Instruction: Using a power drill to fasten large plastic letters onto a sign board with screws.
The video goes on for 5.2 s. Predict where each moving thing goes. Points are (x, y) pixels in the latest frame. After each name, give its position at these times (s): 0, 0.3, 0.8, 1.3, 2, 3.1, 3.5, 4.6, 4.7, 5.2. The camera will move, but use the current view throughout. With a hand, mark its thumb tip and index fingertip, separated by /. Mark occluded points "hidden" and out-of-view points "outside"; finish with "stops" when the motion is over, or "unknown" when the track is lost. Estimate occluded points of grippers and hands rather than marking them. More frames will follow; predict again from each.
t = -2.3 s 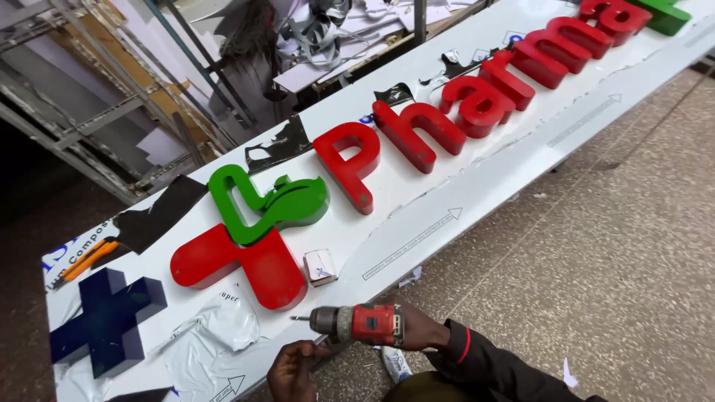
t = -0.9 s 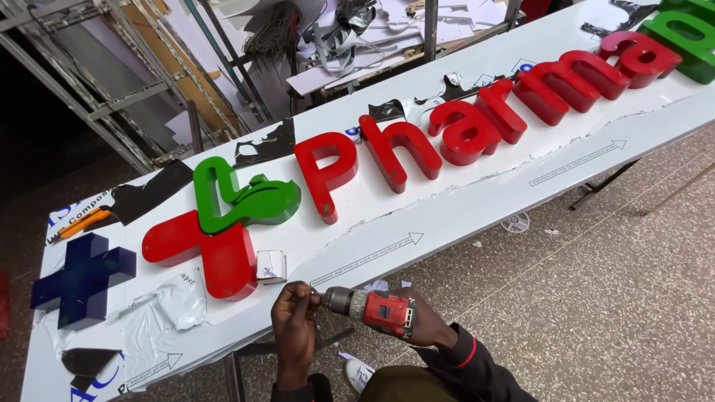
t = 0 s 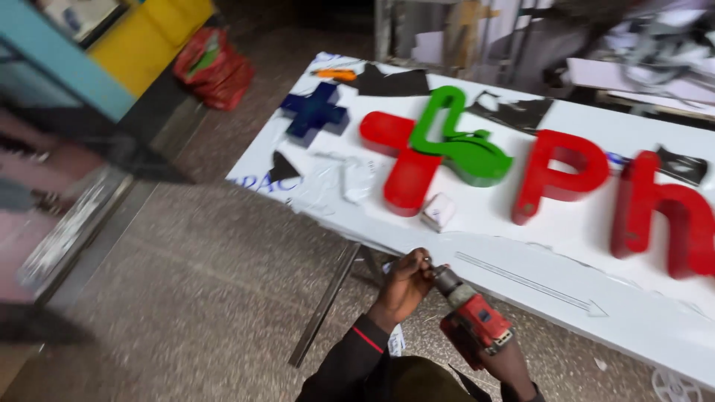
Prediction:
red cordless drill: (474, 316) (463, 312) (467, 299) (525, 333) outside (602, 326) (577, 299) (537, 256) (520, 254) (495, 249)
small white cardboard screw box: (439, 212) (439, 212) (439, 212) (440, 211) (533, 245) (614, 270) stops
small metal screw: (428, 266) (414, 255) (422, 232) (486, 246) (590, 308) (579, 230) (551, 211) (517, 190) (509, 190) (497, 191)
left hand: (422, 260)/(424, 257) (408, 251)/(416, 248) (416, 233)/(435, 234) (449, 238)/(445, 208) (531, 261)/(541, 241) (514, 210)/(519, 207) (501, 226)/(509, 212) (513, 159)/(517, 158) (515, 163)/(514, 165) (521, 158)/(515, 164)
right hand: (464, 330)/(468, 329) (459, 329)/(466, 317) (449, 315)/(464, 302) (483, 329)/(497, 322) outside/(601, 400) (561, 310)/(564, 295) (538, 288)/(542, 275) (518, 246)/(510, 242) (502, 244)/(494, 242) (482, 236)/(474, 233)

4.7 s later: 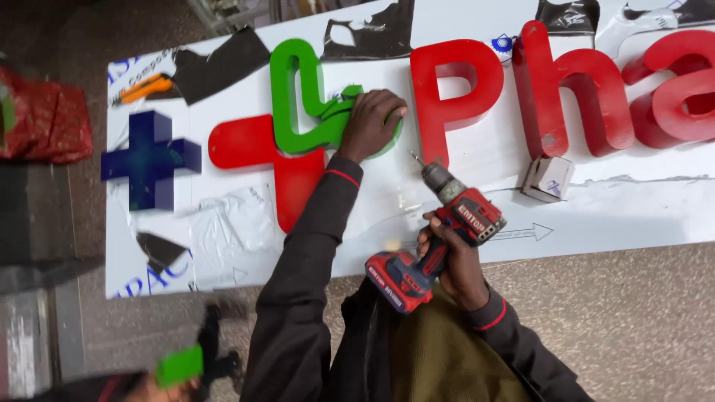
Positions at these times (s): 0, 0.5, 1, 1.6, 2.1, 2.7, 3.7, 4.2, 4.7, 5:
red cordless drill: (456, 221) (430, 218) (419, 215) (421, 213) (419, 213) (418, 210) (424, 219) (443, 235) (452, 227) (473, 228)
small metal screw: (412, 153) (402, 150) (394, 149) (393, 148) (395, 149) (393, 147) hidden hidden hidden hidden
left hand: (404, 110)/(406, 110) (407, 103)/(406, 108) (403, 101)/(401, 109) (405, 102)/(402, 110) (404, 101)/(401, 113) (402, 104)/(401, 111) (399, 103)/(404, 101) (439, 263)/(443, 219) (459, 245)/(468, 207) (478, 236)/(486, 192)
right hand: (433, 222)/(425, 218) (411, 212)/(402, 209) (407, 206)/(398, 205) (404, 208)/(396, 205) (403, 207)/(399, 209) (399, 206)/(400, 209) (401, 220)/(394, 213) (404, 227)/(409, 211) (444, 236)/(448, 222) (454, 246)/(459, 234)

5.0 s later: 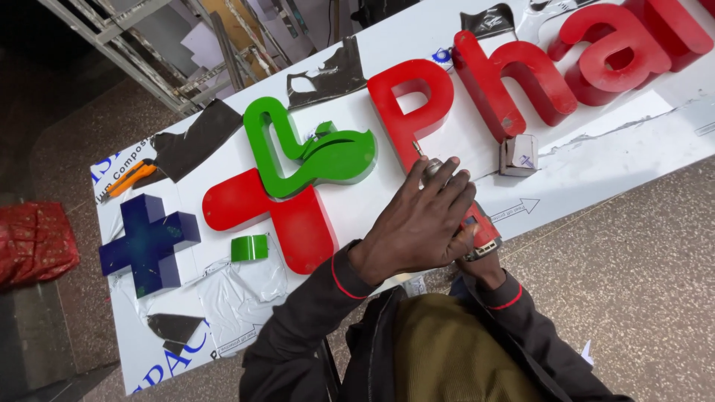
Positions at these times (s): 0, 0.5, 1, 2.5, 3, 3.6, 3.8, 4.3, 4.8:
red cordless drill: (471, 226) (475, 228) (455, 203) (560, 216) (620, 167) (640, 122) (651, 116) (640, 123) (615, 128)
small white cardboard screw box: (518, 155) (518, 155) (518, 155) (518, 155) (543, 149) (525, 153) (532, 149) (520, 159) (524, 154)
left hand: (479, 229)/(472, 189) (471, 220)/(481, 198) (469, 229)/(457, 208) (501, 179)/(502, 159) (547, 163)/(541, 132) (526, 171)/(521, 156) (518, 163)/(524, 158) (515, 165)/(515, 152) (523, 167)/(520, 148)
right hand: (460, 249)/(460, 236) (461, 260)/(463, 248) (450, 253)/(454, 242) (517, 224)/(526, 209) (588, 174)/(592, 161) (603, 131)/(601, 141) (612, 131)/(619, 147) (603, 137)/(603, 121) (580, 147)/(591, 139)

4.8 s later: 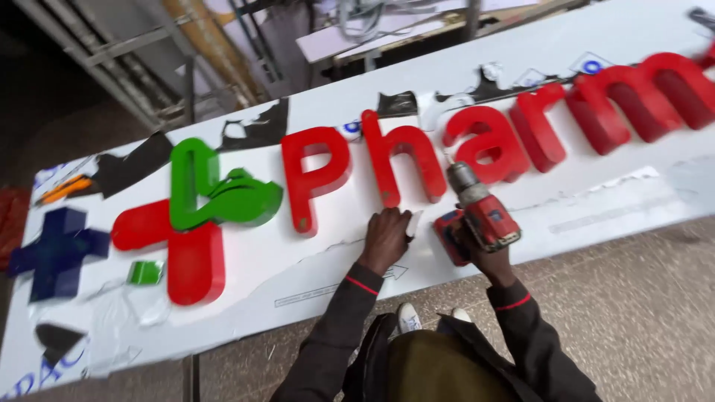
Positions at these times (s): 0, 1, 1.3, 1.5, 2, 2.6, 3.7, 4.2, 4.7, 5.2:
red cordless drill: (480, 216) (482, 216) (484, 213) (485, 212) (481, 216) (453, 232) (384, 264) (318, 326) (266, 346) (264, 347)
small metal screw: hidden hidden hidden hidden hidden (376, 217) (310, 251) (252, 311) (201, 316) (191, 311)
left hand: (408, 236)/(408, 218) (399, 234)/(406, 219) (397, 237)/(404, 221) (401, 236)/(405, 221) (403, 225)/(405, 224) (362, 207)/(371, 206) (306, 255)/(308, 252) (248, 311)/(253, 308) (201, 324)/(214, 309) (190, 330)/(201, 306)
right hand: (452, 227)/(462, 221) (463, 226)/(472, 217) (458, 231)/(465, 221) (449, 232)/(458, 228) (458, 228)/(470, 227) (432, 230)/(437, 226) (382, 291)/(384, 287) (326, 337)/(299, 315) (278, 343)/(245, 327) (268, 353)/(242, 323)

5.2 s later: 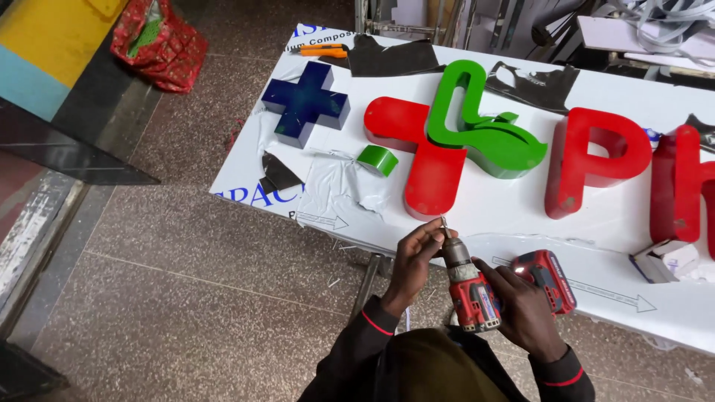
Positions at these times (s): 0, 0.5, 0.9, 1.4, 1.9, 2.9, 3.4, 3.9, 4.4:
red cordless drill: (489, 293) (470, 294) (458, 288) (450, 289) (449, 288) (444, 289) (443, 286) (440, 282) (459, 293)
small metal screw: (442, 220) (425, 230) (421, 225) (421, 223) (421, 218) (421, 218) (421, 215) (419, 215) hidden
left hand: (442, 237)/(445, 220) (424, 244)/(424, 228) (415, 239)/(421, 226) (417, 236)/(421, 240) (409, 201)/(413, 215) stops
right hand: (486, 300)/(476, 258) (477, 298)/(455, 265) (466, 294)/(449, 262) (454, 295)/(442, 259) (452, 304)/(444, 266) (451, 298)/(447, 283) (447, 296)/(443, 281) (446, 293)/(444, 279) (466, 303)/(460, 287)

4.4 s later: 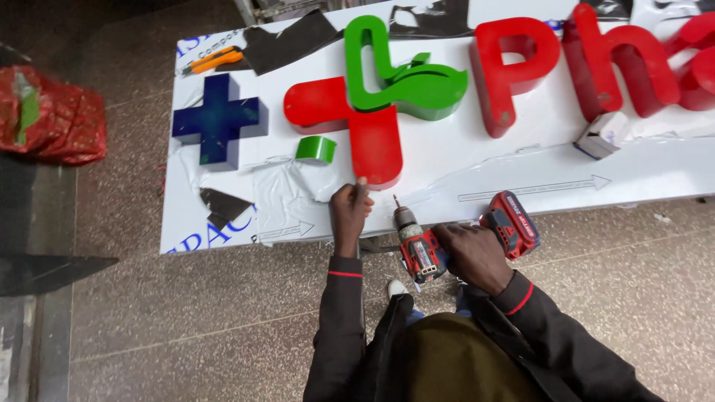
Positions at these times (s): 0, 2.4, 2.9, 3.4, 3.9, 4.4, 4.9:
red cordless drill: (441, 248) hidden hidden hidden (641, 265) (690, 260) (646, 213)
small white cardboard screw box: (601, 135) (515, 179) (514, 169) (514, 169) (514, 169) (514, 169) (509, 166)
small metal screw: hidden hidden (498, 152) (483, 165) (571, 211) (630, 205) (564, 140)
left hand: (364, 180)/(369, 196) (509, 170)/(508, 169) (496, 153)/(491, 148) (478, 162)/(467, 155) (570, 216)/(564, 203) (630, 214)/(621, 192) (557, 167)/(532, 145)

